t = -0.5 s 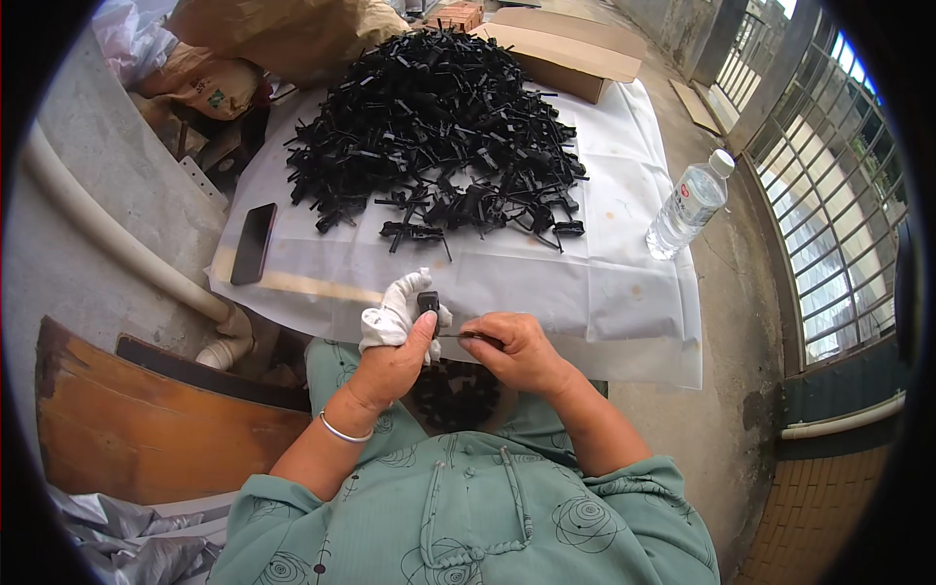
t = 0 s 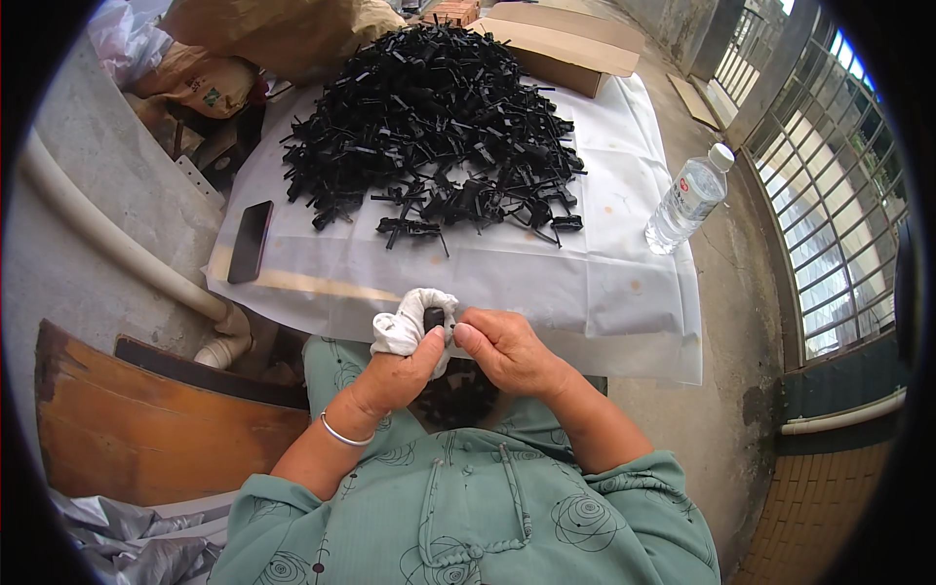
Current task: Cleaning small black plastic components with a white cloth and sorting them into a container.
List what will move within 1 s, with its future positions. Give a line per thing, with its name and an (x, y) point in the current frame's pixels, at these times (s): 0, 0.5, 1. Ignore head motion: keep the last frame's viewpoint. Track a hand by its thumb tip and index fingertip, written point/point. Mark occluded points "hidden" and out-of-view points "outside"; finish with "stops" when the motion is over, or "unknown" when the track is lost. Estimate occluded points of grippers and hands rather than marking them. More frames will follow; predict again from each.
white cloth: (404, 322) (396, 341) (227, 263)
thin metal hand tool: (452, 331) (450, 281) (448, 246)
left hand: (443, 334)/(449, 306) (429, 346)/(429, 314) (268, 245)/(246, 239)
right hand: (455, 330)/(464, 336) (443, 325)/(457, 333) (444, 259)/(460, 252)

